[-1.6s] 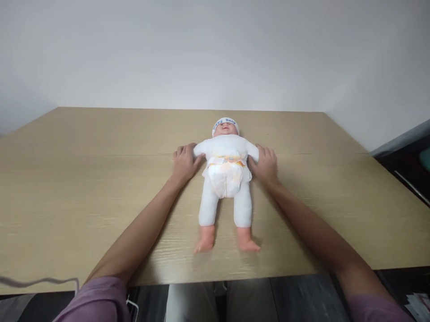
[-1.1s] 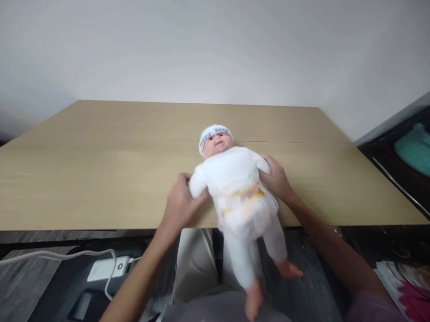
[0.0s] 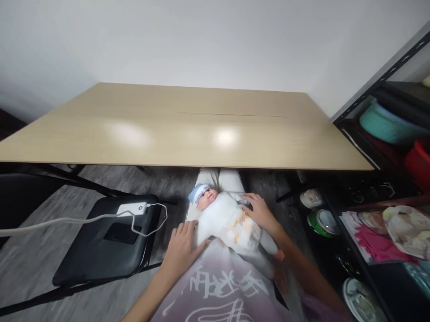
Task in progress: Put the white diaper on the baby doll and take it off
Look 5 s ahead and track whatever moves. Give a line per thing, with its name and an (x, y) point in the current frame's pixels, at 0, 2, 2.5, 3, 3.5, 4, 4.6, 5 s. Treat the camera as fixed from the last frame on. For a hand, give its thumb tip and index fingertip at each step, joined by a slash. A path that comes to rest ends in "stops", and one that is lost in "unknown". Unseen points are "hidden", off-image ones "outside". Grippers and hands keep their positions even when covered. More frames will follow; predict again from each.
baby doll in white outfit: (230, 224) (225, 221) (220, 226) (220, 227) (221, 229) (215, 228) (221, 240) (238, 209)
white diaper with orange print: (245, 233) hidden hidden (232, 182) stops
left hand: (208, 237)/(200, 227) (263, 234)/(263, 219) (254, 247)/(258, 230) (252, 256)/(257, 240) (252, 252)/(256, 238) (247, 250)/(251, 237) (189, 240)/(179, 227) (204, 195)/(198, 183)

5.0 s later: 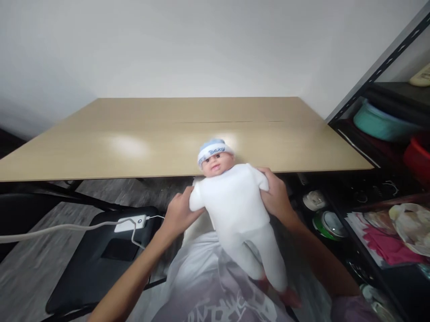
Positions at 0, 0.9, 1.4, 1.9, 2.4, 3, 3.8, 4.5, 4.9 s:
baby doll in white outfit: (240, 217) (223, 157) (221, 137) (218, 121) (219, 116) (218, 109) stops
white diaper with orange print: (231, 190) (231, 190) (231, 190) (231, 190) (231, 190) (231, 190) (236, 198) (226, 179) (224, 177)
left hand: (204, 205)/(198, 192) (199, 153)/(189, 152) (200, 133)/(193, 131) (201, 120)/(192, 118) (195, 119)/(190, 114) (196, 132)/(191, 127) (235, 196)/(232, 202) (224, 180)/(221, 183) (223, 184)/(220, 186)
right hand: (256, 185)/(252, 172) (249, 148)/(250, 146) (241, 133)/(244, 131) (235, 117)/(240, 117) (240, 119)/(240, 111) (246, 138)/(250, 129) (241, 191)/(241, 197) (230, 173)/(231, 178) (221, 165)/(220, 156)

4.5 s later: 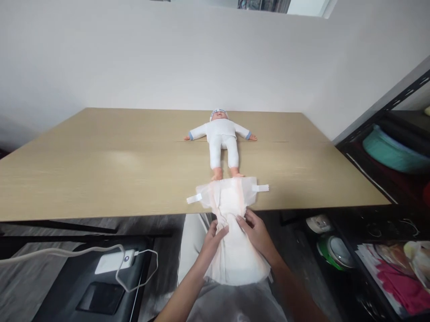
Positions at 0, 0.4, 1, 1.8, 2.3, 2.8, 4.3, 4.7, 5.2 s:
baby doll in white outfit: (221, 134) (221, 134) (221, 134) (220, 133) (213, 124) (213, 127) (218, 134) (220, 145) (220, 145)
white diaper with orange print: (232, 228) (230, 224) (228, 212) (228, 204) (222, 176) (218, 155) (220, 157) (220, 158) (219, 141)
left hand: (229, 226)/(225, 222) (229, 230)/(223, 225) (205, 173)/(212, 161) (236, 151)/(241, 147) (230, 121)/(233, 115) (231, 137)/(233, 127) (201, 167)/(212, 164) (216, 172)/(214, 162) (212, 128)/(211, 131)
right hand: (237, 217)/(237, 219) (227, 207)/(225, 195) (218, 202)/(216, 186) (214, 190)/(212, 175) unknown

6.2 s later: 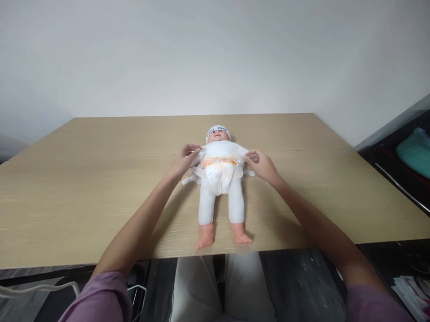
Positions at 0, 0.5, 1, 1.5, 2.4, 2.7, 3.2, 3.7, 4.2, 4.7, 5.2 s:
left hand: (203, 149)/(200, 148) (239, 166)/(234, 159) (239, 169)/(234, 158) (236, 170)/(233, 156) (192, 175)/(187, 180) (200, 160)/(197, 169) (205, 158)/(204, 158) (209, 184)/(213, 189) (220, 194)/(210, 198) (217, 191)/(214, 192) (215, 185)/(204, 180)
right hand: (243, 158)/(246, 157) (249, 173)/(254, 172) (248, 170)/(255, 175) (228, 161)/(231, 163) (205, 167)/(208, 163) (206, 168)/(205, 159) (214, 161)/(207, 156) (223, 176)/(214, 172) (225, 195)/(228, 194) (224, 194)/(224, 191) (225, 185)/(231, 179)

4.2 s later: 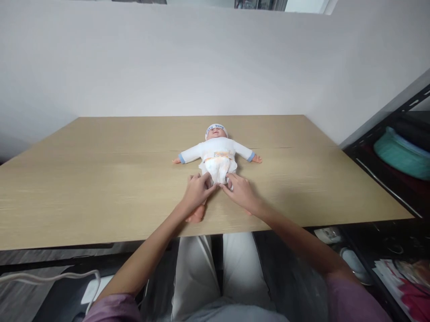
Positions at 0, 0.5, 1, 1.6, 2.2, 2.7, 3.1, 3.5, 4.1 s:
baby doll in white outfit: (218, 156) (218, 156) (218, 156) (218, 156) (218, 156) (218, 156) (217, 154) (216, 155) (258, 311)
white diaper with orange print: (218, 168) (217, 167) (216, 166) (217, 167) (217, 167) (217, 167) (218, 169) (218, 169) outside
left hand: (218, 184)/(209, 188) (215, 180)/(213, 182) (213, 176)/(203, 172) (213, 174)/(208, 178) (209, 168)/(208, 176) (203, 171)/(201, 172) (198, 155)/(193, 149) (197, 154)/(189, 149) outside/(202, 302)
right hand: (223, 185)/(225, 184) (221, 184)/(222, 181) (223, 176)/(228, 171) (224, 174)/(229, 174) (225, 174)/(227, 175) (235, 166)/(236, 169) (237, 151)/(240, 144) (236, 150)/(238, 146) (261, 255)/(255, 238)

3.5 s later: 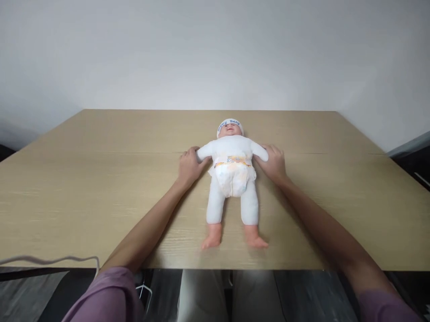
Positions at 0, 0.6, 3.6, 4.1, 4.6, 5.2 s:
baby doll in white outfit: (232, 160) outside outside stops
white diaper with orange print: (232, 177) outside outside outside outside outside
left hand: (209, 158)/(199, 150) outside unknown
right hand: (256, 155)/(259, 149) outside/(294, 298) outside outside outside outside

